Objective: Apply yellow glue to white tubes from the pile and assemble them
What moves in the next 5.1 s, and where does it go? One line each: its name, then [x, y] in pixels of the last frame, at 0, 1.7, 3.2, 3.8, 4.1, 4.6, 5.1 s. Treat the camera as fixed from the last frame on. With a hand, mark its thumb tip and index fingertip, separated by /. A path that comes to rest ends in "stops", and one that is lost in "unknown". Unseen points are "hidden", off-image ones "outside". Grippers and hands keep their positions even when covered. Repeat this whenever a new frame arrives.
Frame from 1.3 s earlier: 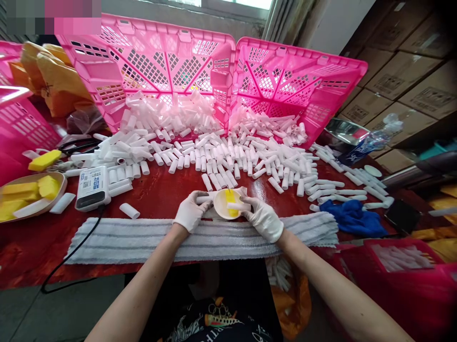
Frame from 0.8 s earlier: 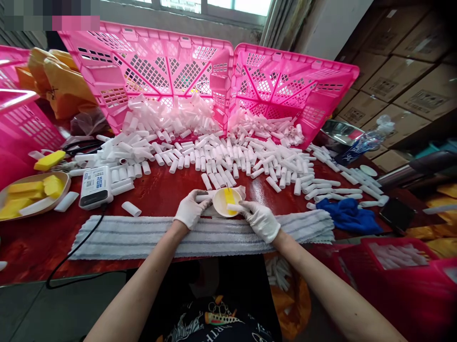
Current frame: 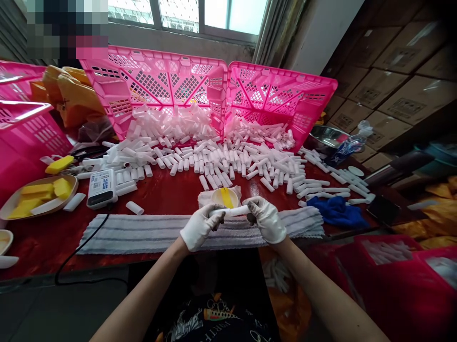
narrow white tube: hidden hidden [231, 202] [231, 205] [232, 212] [235, 220] [246, 233]
white tube sleeve: hidden [152, 199] [204, 193] [202, 200] [200, 201] [220, 220] [239, 232]
left hand: [225, 213]/[226, 210] [158, 199]/[157, 197] [208, 196]/[202, 190] [208, 203]/[203, 198] [209, 202]/[202, 198] [226, 217]/[223, 221] [235, 216]/[237, 232]
right hand: [248, 199]/[245, 203] [260, 177]/[263, 175] [236, 204]/[233, 202] [234, 207]/[233, 202] [233, 212]/[235, 211] [237, 213]/[240, 220] [251, 216]/[249, 228]

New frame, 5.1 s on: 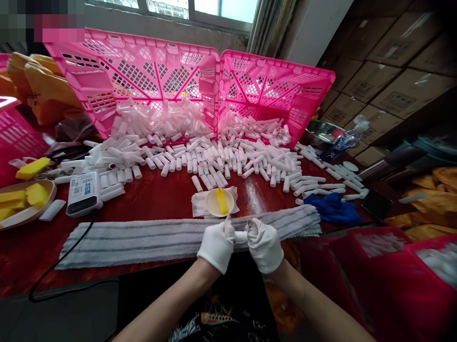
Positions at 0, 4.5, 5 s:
small cream bowl with yellow sponge: [219, 202] [219, 202] [208, 204]
left hand: [231, 219]/[234, 235] [190, 184]/[189, 185] [193, 216]/[190, 196]

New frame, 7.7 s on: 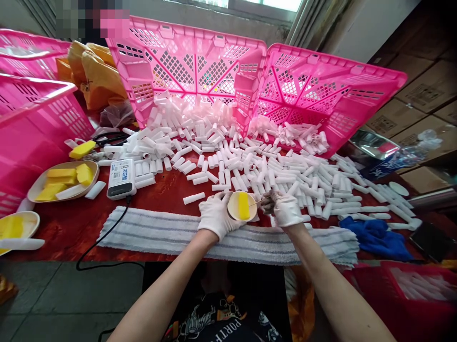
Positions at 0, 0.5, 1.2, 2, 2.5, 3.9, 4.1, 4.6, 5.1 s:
thin glue stick: [254, 203] [257, 198] [254, 212] [245, 204] [245, 204] hidden hidden hidden hidden
narrow white tube: hidden hidden hidden hidden hidden [252, 215] [250, 215] [261, 217] [269, 224]
white tube sleeve: hidden hidden hidden hidden hidden [200, 189] [200, 193] [236, 213] [251, 224]
left hand: [248, 222]/[232, 190] [246, 221]/[232, 190] [243, 221]/[234, 193] [207, 195]/[207, 186] [203, 199]/[198, 194] [205, 191]/[204, 179] [207, 193]/[205, 187] [239, 214]/[234, 205] [256, 229]/[249, 217]
right hand: [267, 189]/[265, 195] [265, 183]/[262, 190] [262, 203]/[258, 206] [292, 210]/[295, 212] [293, 198]/[288, 203] [256, 217]/[255, 210] [256, 218]/[255, 211] [273, 213]/[269, 213] [278, 215]/[274, 220]

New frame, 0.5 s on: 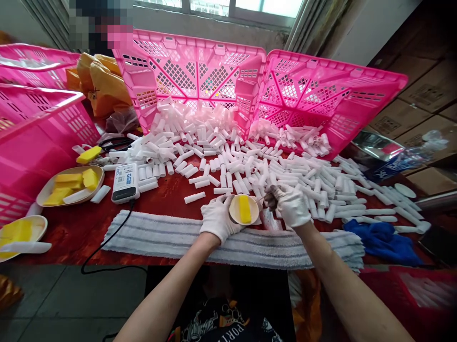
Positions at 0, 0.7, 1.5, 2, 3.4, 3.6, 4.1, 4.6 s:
thin glue stick: [259, 200] [256, 214] [247, 207] [247, 207] hidden hidden hidden hidden
narrow white tube: hidden hidden hidden hidden [254, 217] [252, 218] [263, 220] [271, 227]
white tube sleeve: hidden hidden hidden hidden [202, 192] [202, 196] [238, 215] [253, 227]
left hand: [248, 224]/[233, 193] [245, 224]/[235, 196] [209, 198]/[209, 189] [205, 202]/[200, 197] [207, 194]/[206, 182] [208, 196]/[207, 190] [241, 217]/[235, 207] [258, 232]/[251, 220]
right hand: [267, 186]/[263, 193] [263, 205]/[260, 209] [295, 213]/[297, 215] [295, 200]/[290, 205] [258, 220]/[257, 213] [258, 221]/[257, 213] [275, 215]/[271, 216] [280, 218]/[276, 223]

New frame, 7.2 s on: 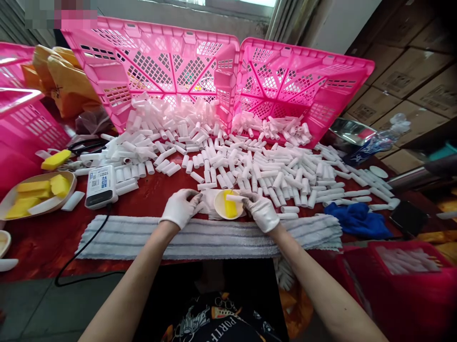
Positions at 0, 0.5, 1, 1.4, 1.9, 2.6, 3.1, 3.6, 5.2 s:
narrow white tube: [236, 198] [235, 206] [233, 211] [238, 218] [268, 208] [252, 211] [249, 226] [248, 232] [271, 247]
white tube sleeve: hidden [208, 184] [197, 190] [206, 208] [201, 205] [193, 192] [190, 202] stops
white tube sleeve: hidden hidden hidden hidden hidden [213, 198] [239, 230] [241, 233] [260, 249]
left hand: [201, 196]/[199, 193] [209, 187]/[207, 181] [201, 191]/[198, 187] [213, 211]/[207, 204] [203, 204]/[199, 195] [212, 197]/[211, 190] [238, 219]/[232, 226] unknown
right hand: [243, 198]/[239, 194] [240, 208]/[238, 201] [239, 213]/[237, 205] [245, 214]/[246, 213] [279, 203]/[272, 207] [271, 206]/[262, 214] [257, 222]/[258, 223] [261, 220]/[259, 233] [285, 234]/[281, 245]

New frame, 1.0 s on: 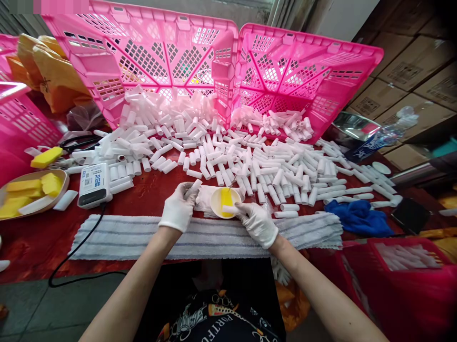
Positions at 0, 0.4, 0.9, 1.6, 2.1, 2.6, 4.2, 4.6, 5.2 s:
narrow white tube: [231, 209] [236, 218] [267, 207] [252, 212] [249, 228] [248, 235] [272, 250] hidden hidden
white tube sleeve: [193, 189] [202, 207] [197, 204] [188, 192] [185, 202] [185, 202] [185, 202] [185, 202] hidden
white tube sleeve: hidden hidden hidden [209, 197] [236, 232] [238, 234] [258, 251] hidden hidden
narrow white tube: hidden hidden hidden hidden hidden hidden hidden [291, 209] [243, 200]
left hand: [198, 190]/[194, 185] [209, 211]/[204, 203] [199, 204]/[196, 194] [208, 197]/[207, 189] [234, 220]/[229, 227] unknown
right hand: [236, 212]/[235, 204] [243, 214]/[244, 212] [279, 202]/[272, 206] [270, 206]/[260, 214] [255, 223]/[257, 223] [260, 220]/[257, 233] [284, 234]/[279, 245] [290, 205]/[295, 215] [248, 198]/[242, 194]

